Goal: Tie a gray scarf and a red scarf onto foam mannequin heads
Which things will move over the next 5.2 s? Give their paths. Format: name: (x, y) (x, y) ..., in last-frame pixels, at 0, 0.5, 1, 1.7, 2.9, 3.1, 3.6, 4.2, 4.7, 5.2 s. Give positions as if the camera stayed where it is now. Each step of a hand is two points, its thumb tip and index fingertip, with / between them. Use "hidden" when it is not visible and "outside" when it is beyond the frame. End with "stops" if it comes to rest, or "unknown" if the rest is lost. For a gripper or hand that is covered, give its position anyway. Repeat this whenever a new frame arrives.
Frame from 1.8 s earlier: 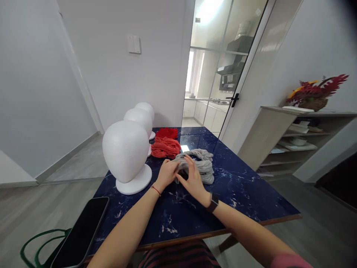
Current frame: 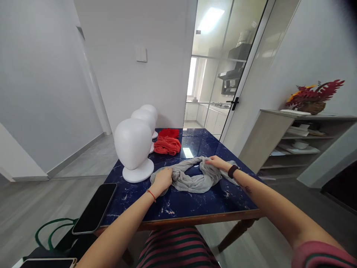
gray scarf: (194, 179) (177, 152) (170, 165) (171, 165) (172, 174) (172, 174) (172, 174) (172, 174) (172, 174) (168, 168)
left hand: (170, 177)/(174, 171) (163, 147)/(164, 144) (165, 178)/(169, 174) (168, 183)/(173, 174) (159, 199)/(162, 201) (160, 200)/(161, 197) (164, 207)/(162, 194) (162, 229)/(163, 211) (161, 231)/(164, 212) (158, 234)/(163, 213)

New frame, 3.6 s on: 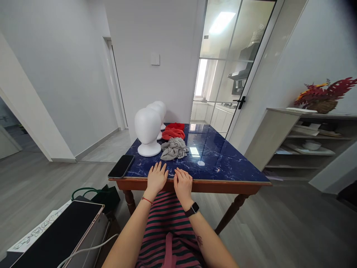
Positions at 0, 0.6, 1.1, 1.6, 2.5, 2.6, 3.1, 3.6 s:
left hand: (167, 171)/(167, 164) (165, 184)/(167, 173) (164, 185)/(167, 174) (162, 187)/(167, 174) (162, 188)/(166, 174) (161, 188)/(166, 174) (161, 189)/(166, 175) (160, 192)/(166, 175)
right hand: (177, 175)/(174, 170) (174, 177)/(174, 170) (174, 164)/(174, 160) (175, 154)/(176, 148) (185, 145)/(194, 142) (185, 146)/(192, 143) (189, 150)/(190, 153) (191, 162)/(191, 163)

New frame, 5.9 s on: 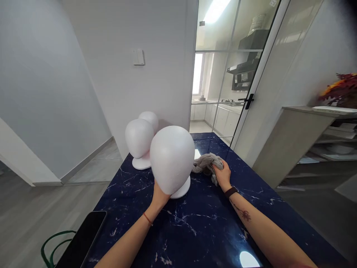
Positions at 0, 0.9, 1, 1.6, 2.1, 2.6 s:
white foam mannequin head: (172, 162) (176, 163) (177, 163) (181, 164) (178, 163) (177, 161)
left hand: (174, 185)/(165, 171) (183, 186)/(165, 167) (185, 186)/(168, 168) (186, 188)/(171, 169) (184, 185)/(168, 167) (184, 185)/(169, 168)

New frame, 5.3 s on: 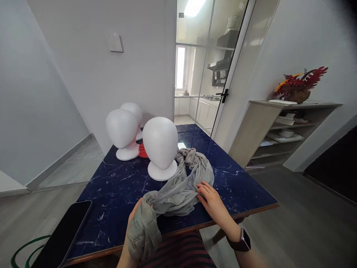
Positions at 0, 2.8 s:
gray scarf: (178, 191) (163, 154)
left hand: (152, 205)/(151, 198) (94, 179)/(104, 171)
right hand: (200, 192)/(197, 190) (223, 151)/(221, 150)

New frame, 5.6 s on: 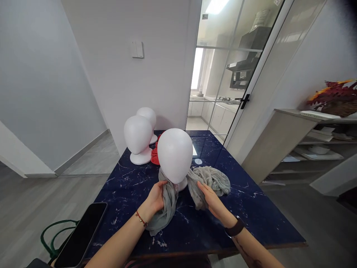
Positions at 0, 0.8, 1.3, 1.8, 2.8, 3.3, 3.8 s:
gray scarf: (195, 188) (180, 208) (176, 208) (177, 212) (175, 175) (175, 176) (185, 190)
left hand: (170, 182)/(174, 181) (173, 188)/(177, 187) (178, 192)/(180, 189) (177, 187)/(181, 187) unknown
right hand: (198, 182)/(191, 179) outside/(181, 267) unknown

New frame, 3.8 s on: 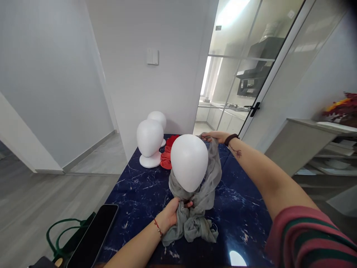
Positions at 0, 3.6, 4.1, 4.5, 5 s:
gray scarf: (198, 197) (172, 170) (179, 201) (182, 204) (182, 205)
left hand: (187, 195)/(193, 195) (189, 200)/(189, 202) (186, 195)/(190, 201) (184, 192)/(186, 195) (184, 191)/(187, 195)
right hand: (199, 136)/(204, 139) (154, 120)/(160, 124) unknown

